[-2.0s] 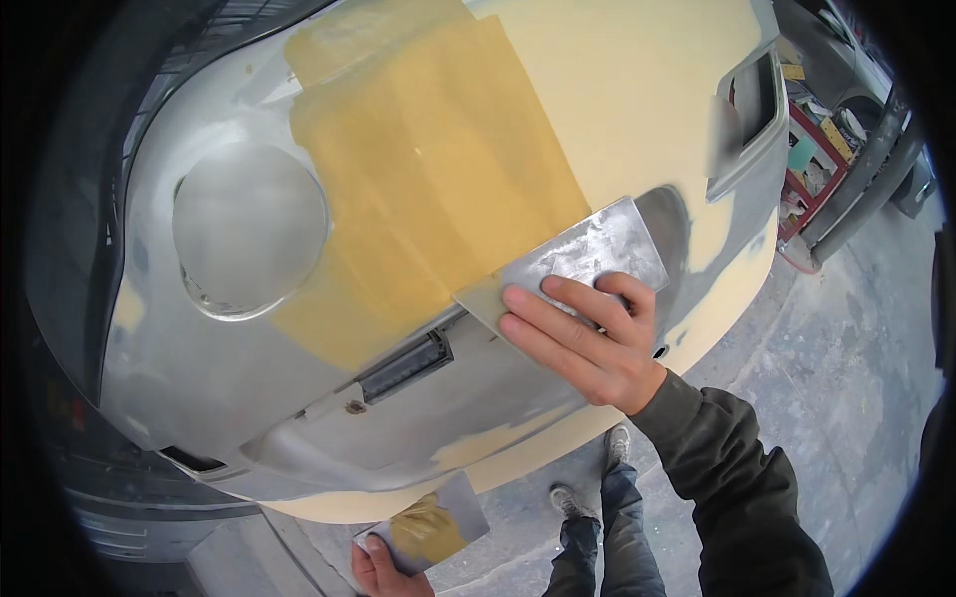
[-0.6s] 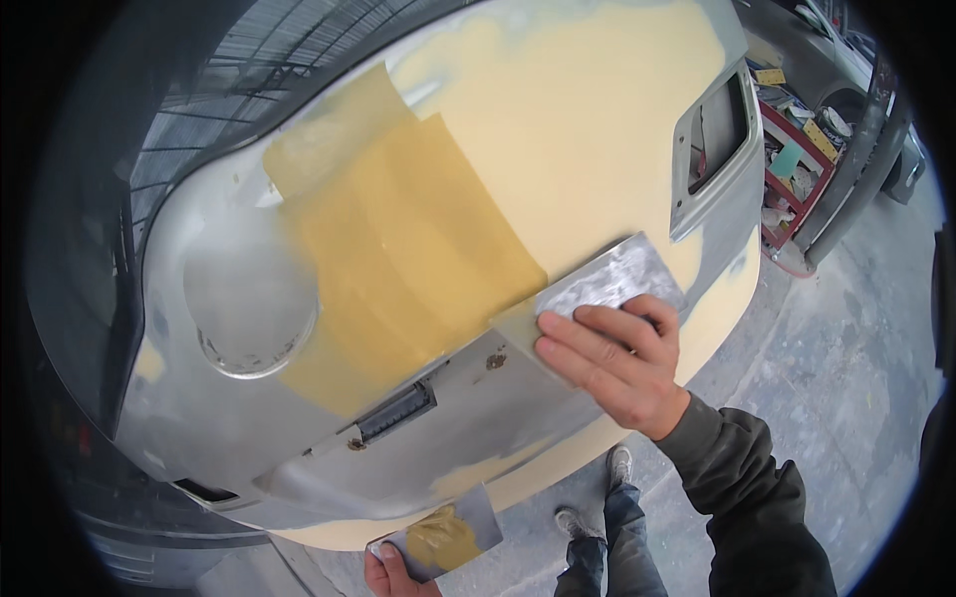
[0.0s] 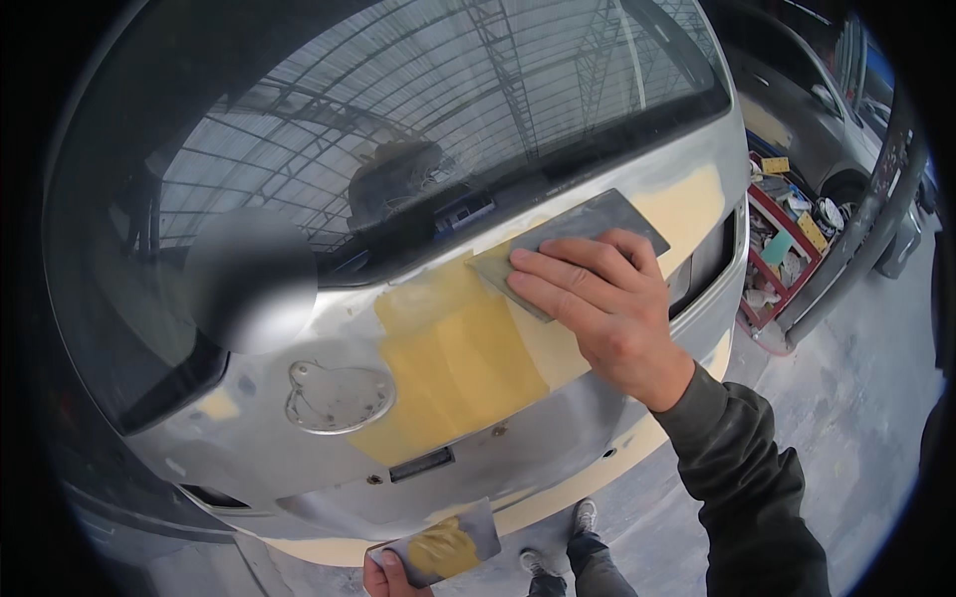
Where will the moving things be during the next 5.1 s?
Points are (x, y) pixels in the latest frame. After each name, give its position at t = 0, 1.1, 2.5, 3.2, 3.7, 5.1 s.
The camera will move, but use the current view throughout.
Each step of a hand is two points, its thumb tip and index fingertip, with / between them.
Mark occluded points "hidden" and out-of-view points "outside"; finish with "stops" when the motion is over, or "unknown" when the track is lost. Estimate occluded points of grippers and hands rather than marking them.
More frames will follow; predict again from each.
metal putty spreader: (568, 257) (561, 289) (633, 458) (626, 466) (609, 228) (610, 326)
metal plate with yellow putty: (436, 548) (435, 519) (545, 539) (523, 463) (452, 504) (447, 486)
left hand: (384, 552)/(406, 555) (379, 525)/(401, 522) (479, 533)/(486, 527) (439, 479)/(459, 468) (381, 533)/(392, 507) (371, 504)/(388, 487)
right hand: (558, 305)/(528, 273) (553, 339)/(521, 319) (631, 468)/(604, 453) (626, 509)/(594, 507) (605, 280)/(567, 246) (602, 372)/(574, 352)

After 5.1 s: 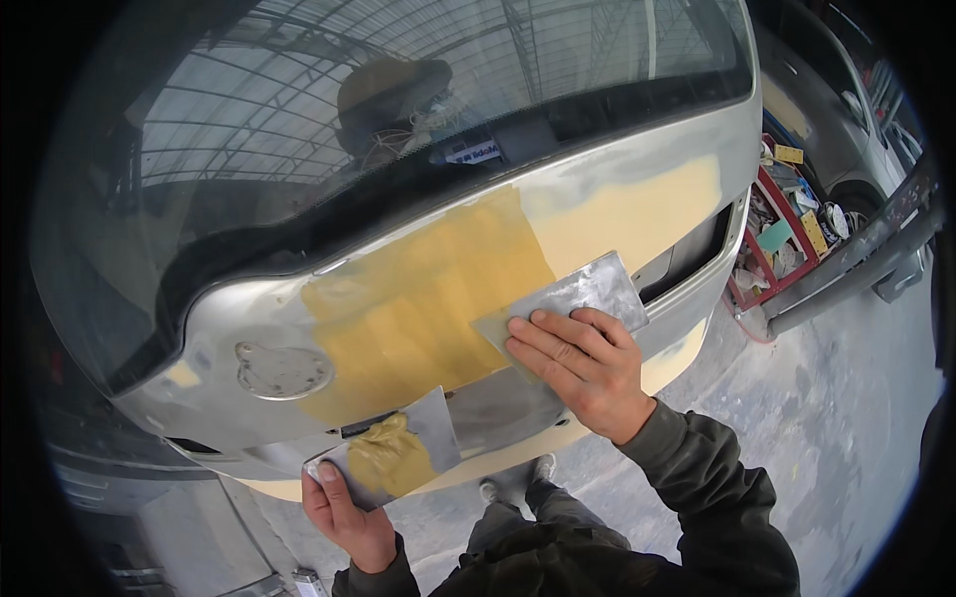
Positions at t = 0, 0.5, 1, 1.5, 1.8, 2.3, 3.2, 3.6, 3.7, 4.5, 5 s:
metal putty spreader: (563, 315) (563, 358) (567, 504) (641, 364) (613, 189) (607, 317) (585, 368) (533, 365) (490, 392) (624, 469) (653, 310)
metal plate with yellow putty: (385, 454) (379, 465) (481, 511) (394, 520) (428, 540) (464, 525) (407, 543) (387, 544) (393, 538) (523, 451) (435, 463)
left hand: (315, 467)/(332, 450) (310, 478)/(325, 460) (427, 497)/(436, 493) (323, 518)/(342, 501) (367, 554)/(373, 525) (401, 545)/(406, 519) (347, 552)/(350, 526) (330, 550)/(334, 528) (333, 543)/(340, 521) (466, 458)/(482, 444) (371, 497)/(395, 477)
right hand: (548, 360)/(520, 339) (548, 394)/(526, 375) (568, 510)/(550, 494) (643, 381)/(630, 356) (608, 232)/(564, 199) (600, 356)/(575, 339) (580, 379)/(591, 355) (519, 396)/(528, 367) (506, 406)/(508, 381) (619, 507)/(593, 494) (637, 354)/(614, 330)

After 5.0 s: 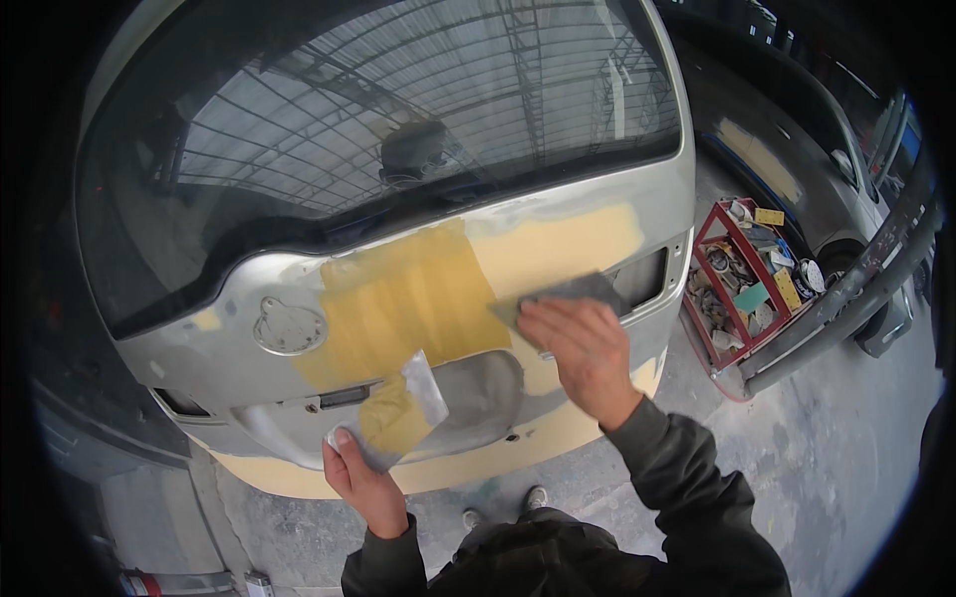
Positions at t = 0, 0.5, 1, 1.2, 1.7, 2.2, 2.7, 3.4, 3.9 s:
metal putty spreader: (559, 310) (529, 239) (530, 238) (532, 259) (534, 303) (529, 341) (526, 368) (513, 379) (510, 360)
metal plate with yellow putty: (390, 418) (384, 429) (389, 420) (387, 419) (362, 410) (359, 413) (351, 416) (352, 450) (353, 458)
left hand: (336, 432)/(357, 425) (329, 445)/(349, 435) (333, 434)/(351, 426) (333, 432)/(350, 423) (306, 427)/(305, 411) (304, 422)/(317, 414) (300, 421)/(313, 410) (303, 442)/(315, 430) (299, 449)/(314, 439)
right hand: (549, 345)/(526, 320) (522, 271)/(491, 246) (521, 276)/(492, 253) (523, 298)/(496, 275) (513, 342)/(495, 315) (510, 372)/(498, 348) (510, 392)/(498, 371) (528, 395)/(512, 369) (494, 387)/(480, 361)

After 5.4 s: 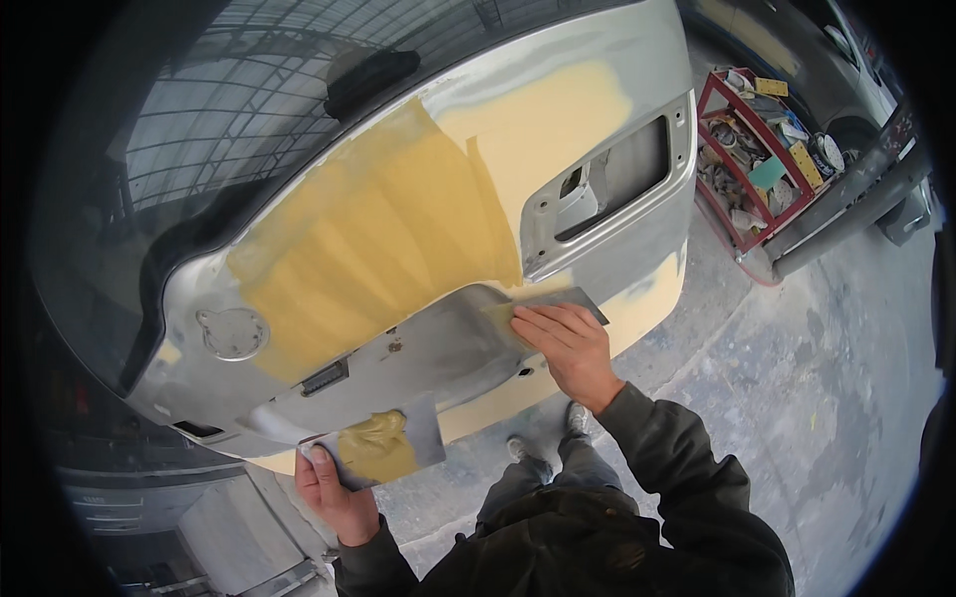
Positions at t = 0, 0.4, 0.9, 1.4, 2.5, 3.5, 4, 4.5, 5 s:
metal putty spreader: (547, 315) (560, 368) (559, 349) (516, 102) (547, 201) (564, 94) (575, 144) (594, 201) (609, 359)
metal plate with yellow putty: (373, 445) (474, 415) (452, 353) (396, 385) (397, 380) (400, 378) (403, 369) (410, 382) (515, 398)
left hand: (315, 452)/(324, 431) (406, 405)/(417, 387) (378, 364)/(399, 353) (330, 414)/(351, 404) (331, 403)/(350, 389) (336, 407)/(355, 395) (334, 394)/(353, 382) (339, 409)/(356, 391) (436, 387)/(446, 375)
right hand: (542, 343)/(517, 320) (572, 370)/(544, 355) (569, 398)/(526, 397) (518, 152)/(471, 123) (545, 243)/(507, 223) (568, 125)/(521, 101) (574, 190)/(539, 171) (597, 235)/(566, 220) (618, 369)/(583, 356)

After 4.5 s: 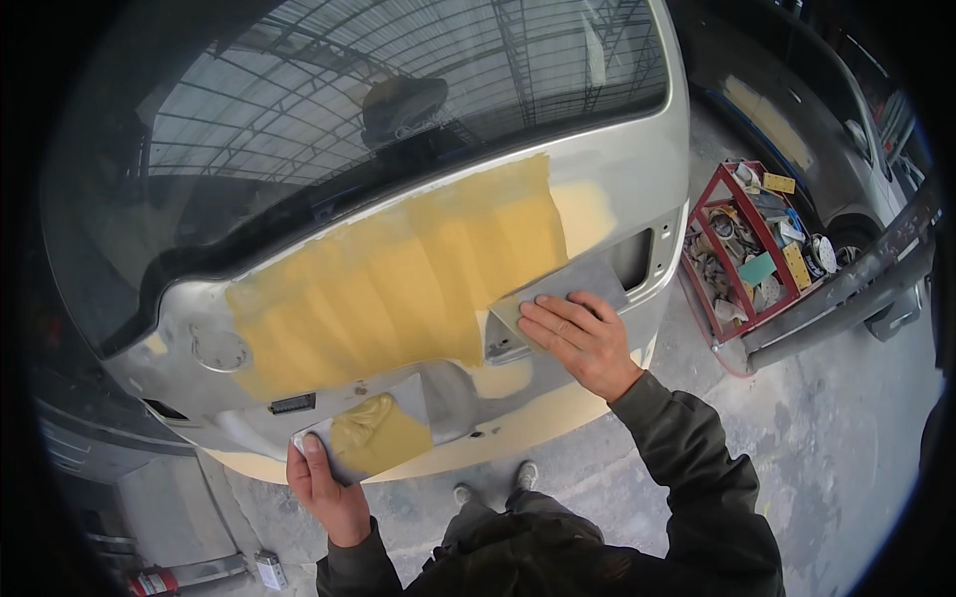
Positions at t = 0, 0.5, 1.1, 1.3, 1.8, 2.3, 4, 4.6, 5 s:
metal putty spreader: (560, 304) (537, 452) (598, 174) (589, 217) (603, 267) (568, 443) (469, 358) (562, 405) (587, 412)
metal plate with yellow putty: (367, 431) (454, 465) (425, 458) (420, 452) (424, 447) (458, 464) (323, 502) (473, 435) (526, 415)
left hand: (303, 441)/(320, 428) (388, 442)/(399, 432) (354, 464)/(366, 440) (349, 456)/(360, 428) (353, 456)/(358, 425) (381, 460)/(386, 439) (262, 500)/(269, 483) (408, 428)/(428, 424) (497, 418)/(519, 417)
right hand: (558, 334)/(531, 319) (543, 462)/(515, 445) (592, 215)/(556, 184) (591, 261)/(556, 236) (599, 307)/(574, 285) (584, 433)/(557, 419) (508, 346)/(497, 358) (560, 376)/(555, 376) (594, 381)/(589, 392)

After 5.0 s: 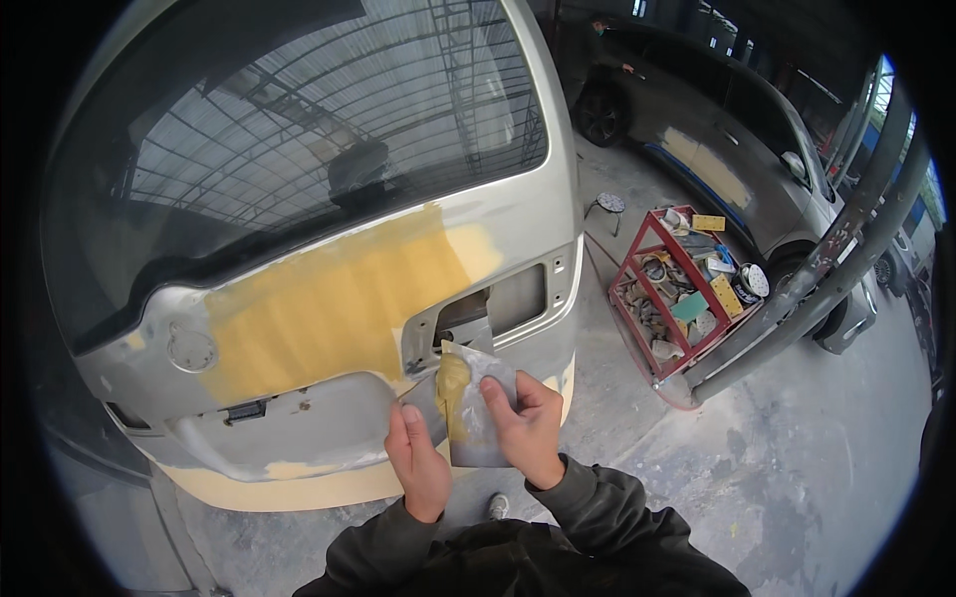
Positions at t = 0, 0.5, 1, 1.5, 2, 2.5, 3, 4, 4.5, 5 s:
metal putty spreader: (481, 406) (558, 335) (555, 383) (508, 366) (514, 235) (498, 214) (501, 271) (519, 217) (517, 278) (513, 367)
metal plate with yellow putty: (429, 406) (497, 413) (476, 412) (433, 376) (350, 414) (348, 412) (347, 402) (346, 405) (355, 397) (448, 430)
left hand: (404, 405)/(425, 409) (449, 399)/(461, 396) (410, 379)/(417, 401) (376, 373)/(397, 370) (296, 424)/(315, 421) (292, 426)/(310, 418) (291, 415)/(307, 407) (288, 418)/(301, 408) (299, 404)/(314, 396) (388, 413)/(400, 408)
right hand: (483, 379)/(483, 391) (584, 331)/(563, 324) (556, 394)/(536, 380) (504, 425)/(473, 402) (511, 263)/(486, 239) (490, 245)/(466, 224) (493, 303)/(471, 290) (514, 245)/(489, 229) (508, 305)/(488, 292) (513, 377)/(492, 359)

